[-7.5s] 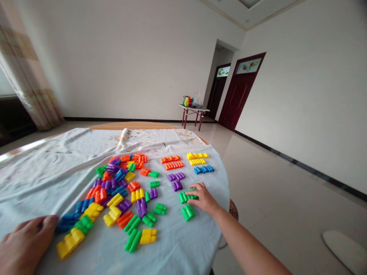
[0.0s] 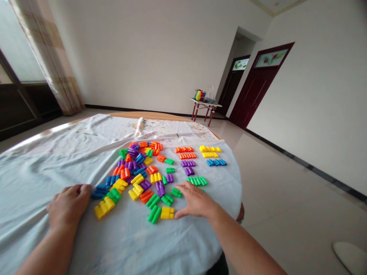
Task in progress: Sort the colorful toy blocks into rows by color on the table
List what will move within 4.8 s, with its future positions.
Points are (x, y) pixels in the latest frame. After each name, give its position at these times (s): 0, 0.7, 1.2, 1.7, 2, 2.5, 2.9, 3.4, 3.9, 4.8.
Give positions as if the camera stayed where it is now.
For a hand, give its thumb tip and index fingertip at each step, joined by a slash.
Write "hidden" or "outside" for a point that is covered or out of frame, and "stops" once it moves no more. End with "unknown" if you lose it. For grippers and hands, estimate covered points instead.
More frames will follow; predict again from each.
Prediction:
small green block: (177, 192) (150, 184) (155, 193) (161, 193) (161, 190) (164, 187) (165, 187) (164, 187) (169, 183) (181, 172)
left hand: (89, 184)/(87, 188) (88, 185)/(89, 188) (104, 184)/(103, 187) (106, 179)/(104, 186) (115, 173)/(113, 170) (142, 171)/(146, 169) (137, 161)/(141, 164) (154, 156)/(156, 164) (136, 156)/(141, 159) unknown
right hand: (176, 220)/(173, 189) (148, 192)/(147, 182) (160, 194)/(152, 192) (156, 200)/(156, 191) (161, 196)/(154, 185) (165, 193)/(157, 183) (166, 192)/(157, 183) (165, 193)/(156, 184) (170, 187)/(163, 181) (181, 178)/(176, 165)

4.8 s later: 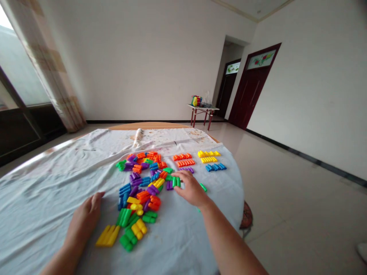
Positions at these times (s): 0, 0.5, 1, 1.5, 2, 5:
small green block: (177, 182) (210, 185) (207, 187) stops
wide yellow three-stud block: (108, 236) (108, 236) (108, 236) (108, 236) (108, 236) (204, 153)
right hand: (178, 187)/(171, 175) (213, 189)/(203, 180) (208, 194)/(200, 183) (203, 210)/(196, 198) (178, 201)/(173, 193) (211, 160)/(205, 156)

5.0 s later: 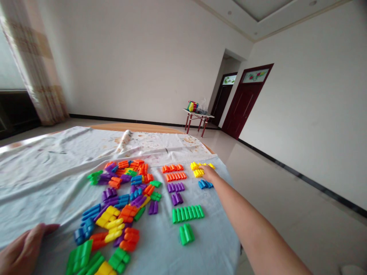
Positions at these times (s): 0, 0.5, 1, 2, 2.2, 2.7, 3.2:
yellow two-stud block: (115, 229) (115, 229) (118, 230) (109, 248) (115, 243) (129, 220) (105, 252)
right hand: (205, 174)/(199, 168) (203, 174)/(199, 170) (122, 232)/(121, 220) (115, 251)/(111, 251) (101, 256)/(112, 237) (134, 222)/(116, 220) (113, 240)/(110, 229)

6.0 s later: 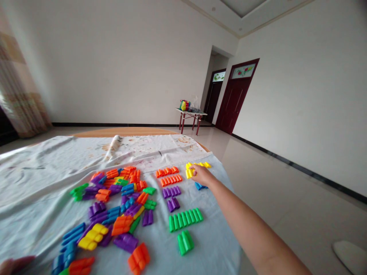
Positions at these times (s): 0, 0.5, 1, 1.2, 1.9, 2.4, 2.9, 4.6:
orange two-stud block: (122, 225) (122, 225) (122, 225) (122, 225) (122, 227) (119, 231) (118, 232) (162, 171)
right hand: (194, 178)/(190, 171) (199, 166)/(196, 161) (193, 163)/(187, 158) (171, 178)/(164, 175) (122, 234)/(115, 227) (110, 241)/(117, 231) (112, 244)/(115, 232) (165, 174)/(160, 170)

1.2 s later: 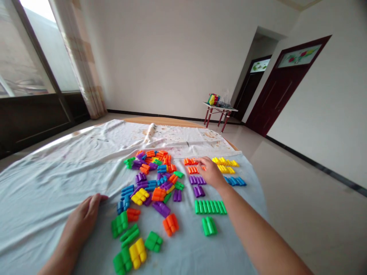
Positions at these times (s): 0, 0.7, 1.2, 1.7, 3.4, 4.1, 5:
orange two-stud block: (159, 195) (157, 195) (155, 197) (155, 197) (189, 159) stops
yellow square block: (140, 196) (140, 196) (140, 196) (140, 196) (140, 196) (140, 196) (159, 207)
right hand: (200, 165)/(194, 162) (158, 199)/(154, 193) (151, 201)/(155, 196) (151, 203)/(154, 196) (192, 161)/(187, 158) (164, 191)/(159, 188) (158, 207)/(158, 202)

